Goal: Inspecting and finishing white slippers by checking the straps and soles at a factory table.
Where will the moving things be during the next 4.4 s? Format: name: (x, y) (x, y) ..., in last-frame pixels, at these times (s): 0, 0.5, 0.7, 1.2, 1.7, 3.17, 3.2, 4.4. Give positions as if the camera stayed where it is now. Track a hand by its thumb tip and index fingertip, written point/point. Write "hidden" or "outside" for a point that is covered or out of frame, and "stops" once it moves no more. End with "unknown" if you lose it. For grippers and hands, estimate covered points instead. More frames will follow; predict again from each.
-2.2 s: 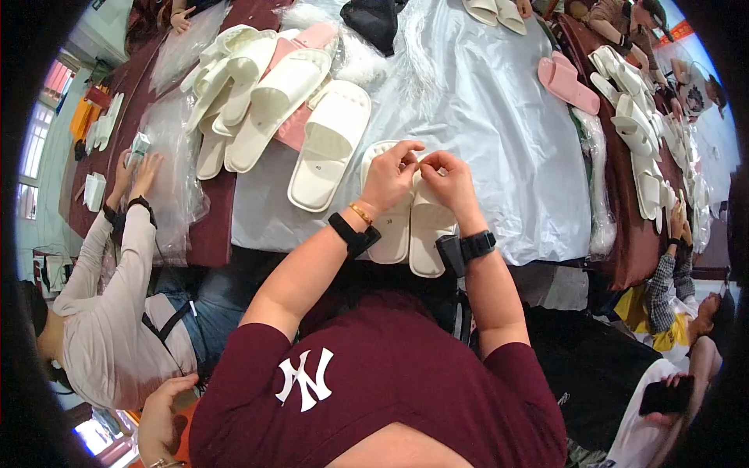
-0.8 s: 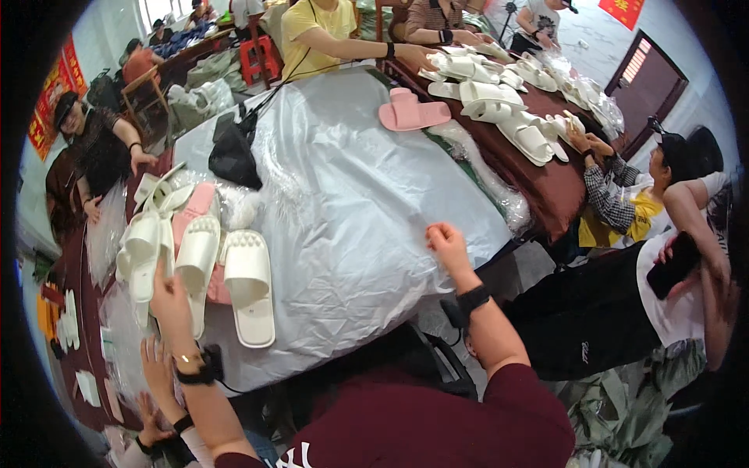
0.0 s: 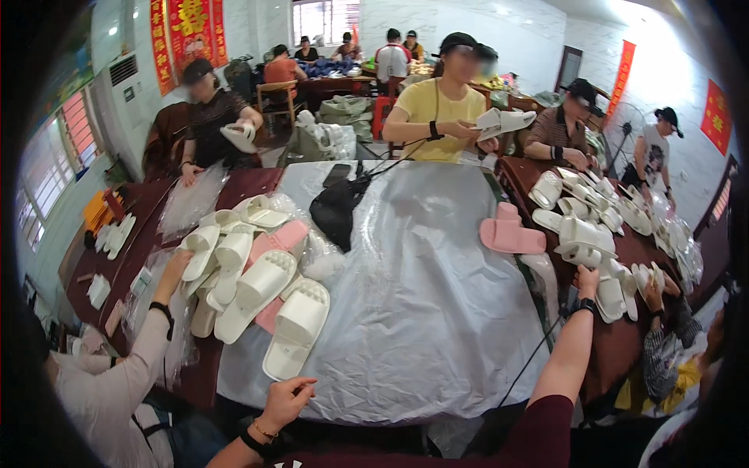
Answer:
white slipper with ribbed insole: (585, 249) (572, 247) (570, 250) (464, 313) (347, 357) (343, 373) stops
white slipper with ribbed insole: (583, 233) (548, 259) (526, 274) (430, 327) (363, 395) (395, 376) stops
bundle of white plastic ties: (314, 252) (314, 252) (314, 252) (314, 252) (314, 252) (314, 252) (314, 252) (308, 219)
left hand: (310, 388)/(313, 381) (330, 386)/(334, 378) (329, 389)/(333, 379) (374, 390)/(362, 349) (312, 350)/(338, 342) (332, 356)/(316, 333) (328, 356)/(313, 332) (323, 376)/(301, 344)
right hand: (580, 264)/(585, 264) (559, 239)/(564, 234) (552, 230)/(556, 223) (515, 296)/(496, 284) (393, 357)/(388, 340) (409, 328)/(407, 324) (405, 323)/(403, 319) (326, 224)/(337, 221)

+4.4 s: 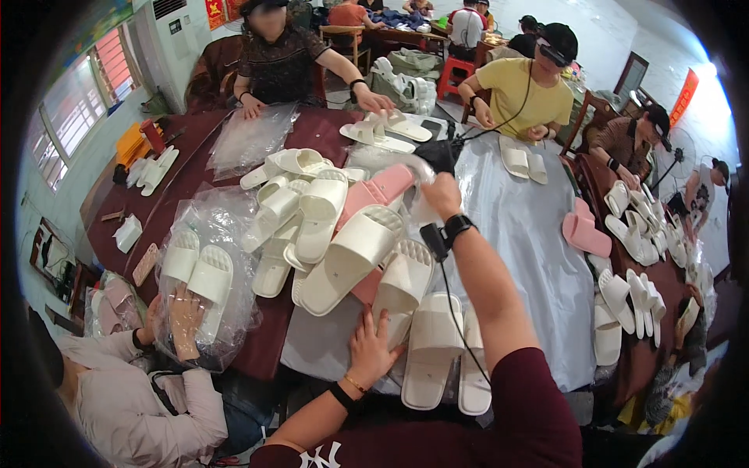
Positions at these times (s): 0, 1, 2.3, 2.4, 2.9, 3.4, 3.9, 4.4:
bundle of white plastic ties: (412, 178) (564, 285) (550, 241) (556, 260) (548, 273) stops
left hand: (400, 348)/(383, 313) (392, 349)/(391, 323) (394, 371)/(396, 356) (393, 370)/(396, 356) (419, 370)/(425, 358) (413, 374)/(418, 363) (426, 377)/(432, 364) (483, 401)/(485, 397)
right hand: (425, 186)/(435, 185) (569, 315)/(576, 309) (531, 246)/(543, 234) (544, 277)/(556, 267) (555, 307)/(554, 311) (553, 314)/(554, 312) (527, 366)/(529, 365) (499, 396)/(503, 385)

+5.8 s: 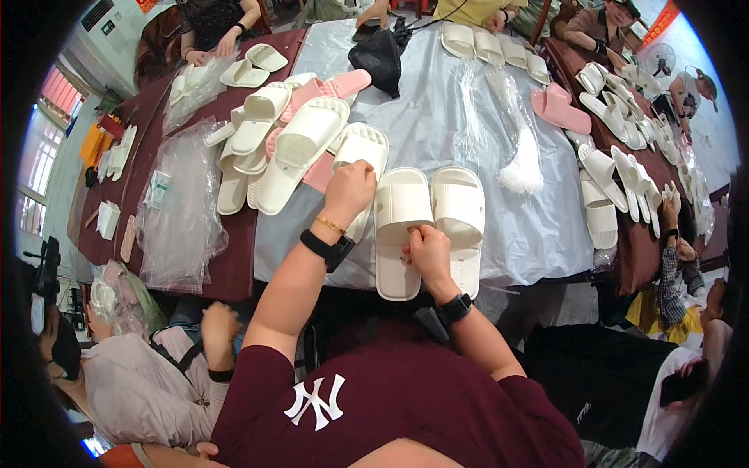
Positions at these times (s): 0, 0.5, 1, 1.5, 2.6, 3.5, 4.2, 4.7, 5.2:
left hand: (373, 173)/(369, 170) (396, 181)/(389, 183) (409, 175)/(401, 173) (405, 159)/(402, 167) (453, 177)/(451, 182) (453, 168)/(458, 171) (431, 182)/(435, 186) stops
right hand: (415, 230)/(410, 240) (412, 227)/(406, 232) (409, 226)/(402, 230) (464, 266)/(463, 260) (455, 241)/(452, 235) (478, 225)/(479, 211) (450, 188)/(448, 184) stops

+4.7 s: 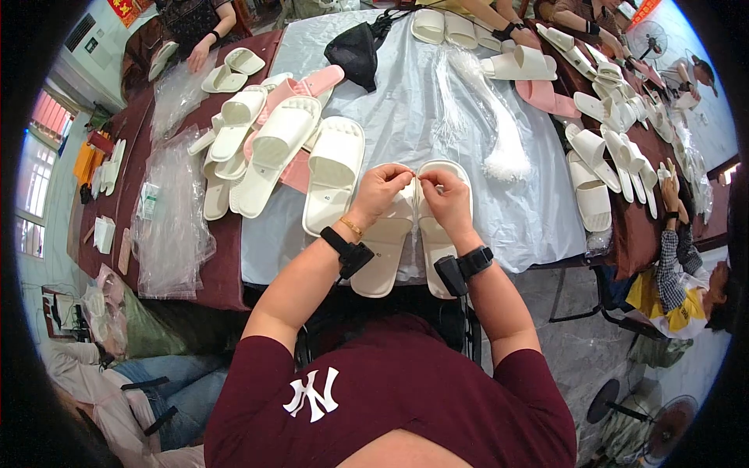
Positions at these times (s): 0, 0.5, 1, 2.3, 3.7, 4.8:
white slipper with ribbed insole: (384, 234) (384, 234) (384, 234) (384, 234) (264, 118) (242, 92)
white slipper with ribbed insole: (444, 229) (444, 229) (444, 229) (444, 229) (220, 87) (204, 121)
left hand: (408, 176)/(413, 176) (410, 177)/(412, 176) (410, 179)/(411, 178) (419, 184)/(418, 180) (233, 108)/(237, 111) (318, 206)/(325, 186)
right hand: (426, 180)/(423, 177) (425, 180)/(424, 177) (426, 181)/(424, 179) (427, 183)/(426, 179) (576, 210)/(578, 207) (597, 220)/(593, 217)

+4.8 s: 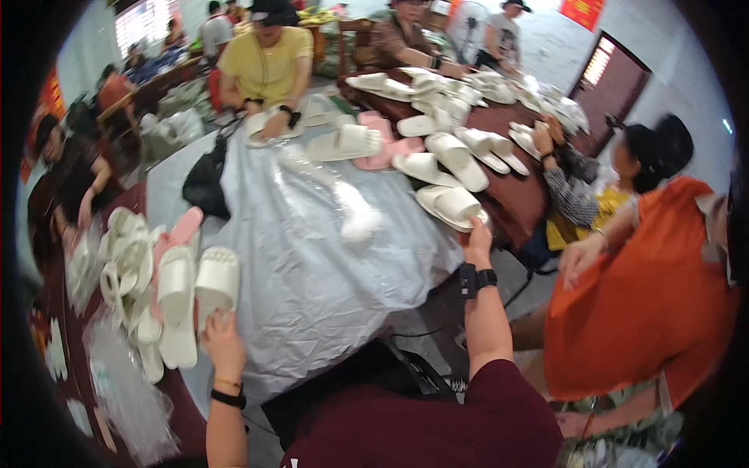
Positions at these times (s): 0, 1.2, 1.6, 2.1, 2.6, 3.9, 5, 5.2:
white slipper with massage bumps: (453, 206) (295, 322) (271, 336) (283, 314) stops
white slipper with massage bumps: (448, 215) (339, 305) (376, 295) (320, 295) stops
white slipper with massage bumps: (177, 304) (177, 304) (177, 304) (177, 304) (177, 304) (115, 234) hidden hidden
left hand: (233, 334)/(230, 315) (258, 328)/(270, 321) (226, 310)/(237, 309) (255, 314)/(231, 296) (234, 317)/(205, 296) (146, 314)/(126, 306) (292, 344)/(288, 334) (309, 339)/(308, 327)
right hand: (472, 217)/(469, 216) (366, 291)/(358, 288) (390, 245)/(384, 245) (346, 275)/(343, 265) (352, 292)/(349, 289) (368, 273)/(365, 272) (381, 245)/(381, 250) (371, 274)/(371, 277)

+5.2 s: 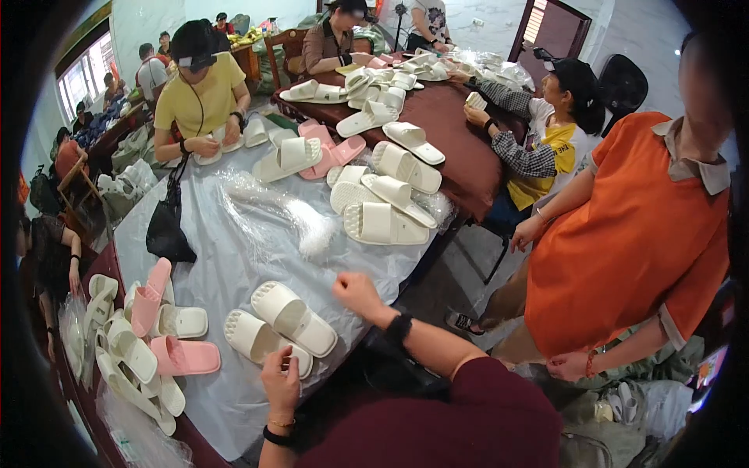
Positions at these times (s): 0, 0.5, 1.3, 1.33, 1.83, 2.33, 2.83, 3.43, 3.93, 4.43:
white slipper with massage bumps: (264, 343) (264, 343) (264, 343) (264, 343) (270, 344) (276, 352) (285, 353) stops
left hand: (294, 360)/(290, 349) (312, 329)/(313, 323) (292, 367)/(295, 364) (291, 363)/(294, 359) (260, 343)/(239, 331) (256, 340)/(248, 332) (255, 320)/(257, 321) (256, 304)/(257, 305) (263, 302)/(262, 303) (270, 296)/(272, 295)
right hand: (338, 283)/(340, 286) (315, 318)/(319, 322) (306, 315)/(300, 316) (306, 334)/(302, 338) (321, 356)/(330, 357) (276, 352)/(278, 352) (290, 354)/(292, 357) (324, 348)/(316, 350) (328, 349)/(323, 348) (305, 325)/(300, 322)

